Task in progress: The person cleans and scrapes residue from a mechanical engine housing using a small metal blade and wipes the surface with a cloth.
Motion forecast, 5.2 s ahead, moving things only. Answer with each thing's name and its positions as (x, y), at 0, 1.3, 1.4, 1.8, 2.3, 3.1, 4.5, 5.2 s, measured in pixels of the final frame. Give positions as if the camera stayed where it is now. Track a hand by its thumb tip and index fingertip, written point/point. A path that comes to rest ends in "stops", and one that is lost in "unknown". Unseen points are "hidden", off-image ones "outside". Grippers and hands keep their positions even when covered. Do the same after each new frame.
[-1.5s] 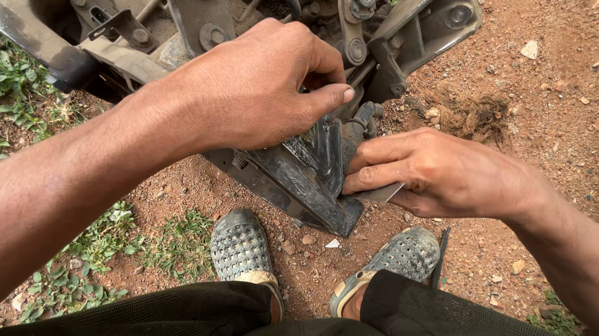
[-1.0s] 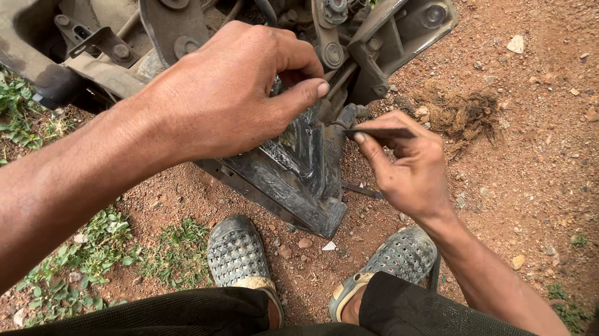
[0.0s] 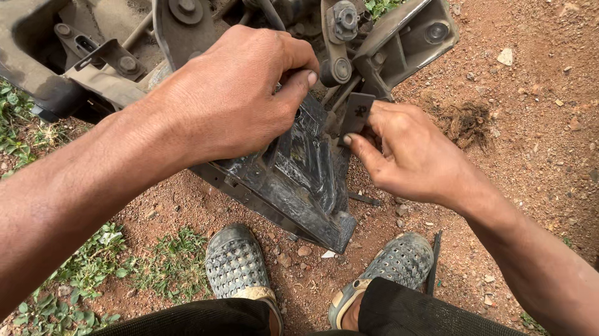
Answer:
small flat metal blade: (356, 114) (345, 108) (342, 113) (362, 133) (366, 142) (340, 110) (383, 159) (377, 159)
right hand: (357, 139)/(363, 149) (352, 138)/(346, 132) (351, 147)/(343, 145) (343, 152)/(336, 151) (350, 163)/(349, 166) (345, 146)/(344, 147) (363, 164)/(361, 159) (353, 160)/(351, 154)

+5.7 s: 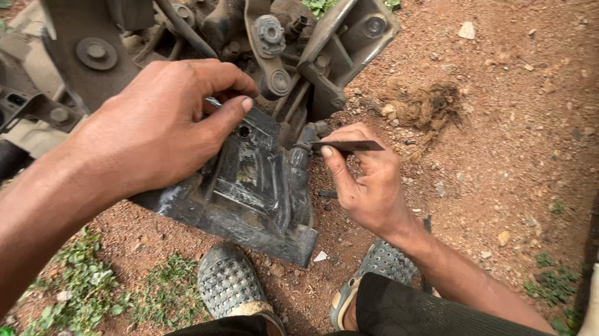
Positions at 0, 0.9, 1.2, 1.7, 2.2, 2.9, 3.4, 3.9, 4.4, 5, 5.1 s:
small flat metal blade: (347, 146) (282, 102) (283, 93) (286, 95) (278, 85) (287, 85) (264, 78) (236, 39) (213, 2) (223, 5) (228, 17)
dirty brown rag: (426, 105) (427, 101) (513, 80) (481, 101) (537, 75) outside (535, 90) (510, 70) (251, 192) (347, 84) (306, 166)
left hand: (241, 112)/(242, 97) (274, 117)/(261, 113) (274, 115)/(260, 110) (278, 116)/(267, 98) (275, 107)/(263, 98) (275, 109)/(268, 91) (267, 98)/(251, 91) (228, 60)/(214, 63) (206, 31)/(180, 35) (214, 36)/(203, 41) (220, 38)/(207, 42)
right hand: (327, 154)/(323, 150) (476, 91)/(477, 97) outside (508, 97)/(513, 71) outside outside (588, 72)/(582, 57) (495, 95)/(479, 78) (310, 230)/(276, 164) (301, 164)/(284, 180) (304, 162)/(293, 174)

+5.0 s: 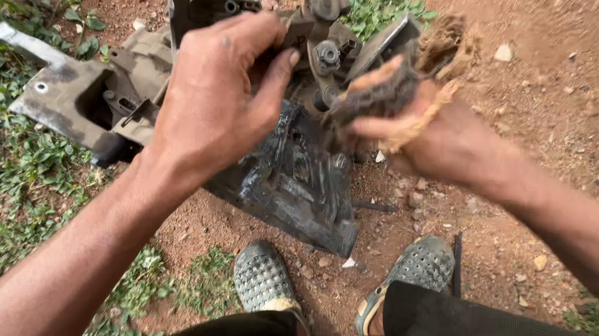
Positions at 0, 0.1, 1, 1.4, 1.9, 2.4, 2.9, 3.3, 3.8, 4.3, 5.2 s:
small flat metal blade: (298, 34) (299, 42) (304, 53) (305, 73) (303, 39) (299, 34) (282, 26) (275, 16) (266, 3) outside outside
dirty brown rag: (386, 98) (344, 168) (354, 181) (392, 155) (333, 169) (320, 183) (302, 175) (262, 122) (262, 113) (332, 145) (263, 110)
left hand: (287, 57)/(278, 61) (291, 58)/(280, 60) (300, 71)/(289, 76) (301, 83)/(291, 75) (298, 53)/(285, 59) (290, 54)/(277, 51) (278, 40)/(269, 42) (195, 1)/(197, 3) outside (248, 21)/(247, 3) (206, 11)/(213, 3)
right hand: (342, 164)/(327, 177) (343, 163)/(333, 173) (375, 190)/(356, 191) (379, 180)/(359, 177) (357, 179)/(324, 171) (362, 186)/(339, 191) (332, 181)/(310, 176) (297, 131)/(272, 114) (301, 139)/(284, 117) (353, 149)/(347, 140) (286, 129)/(271, 116)

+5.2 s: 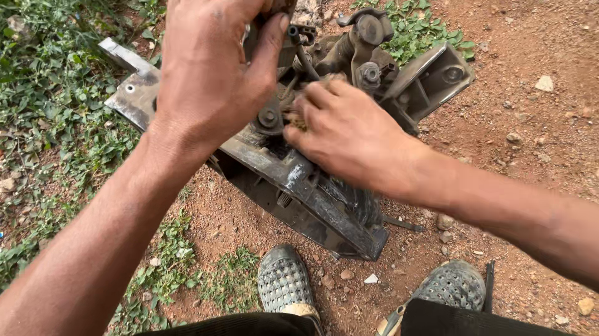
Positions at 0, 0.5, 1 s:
dirty brown rag: (301, 114) (294, 76) (314, 61)
right hand: (321, 132)/(307, 120) (304, 126)/(293, 115) (336, 113)/(330, 107)

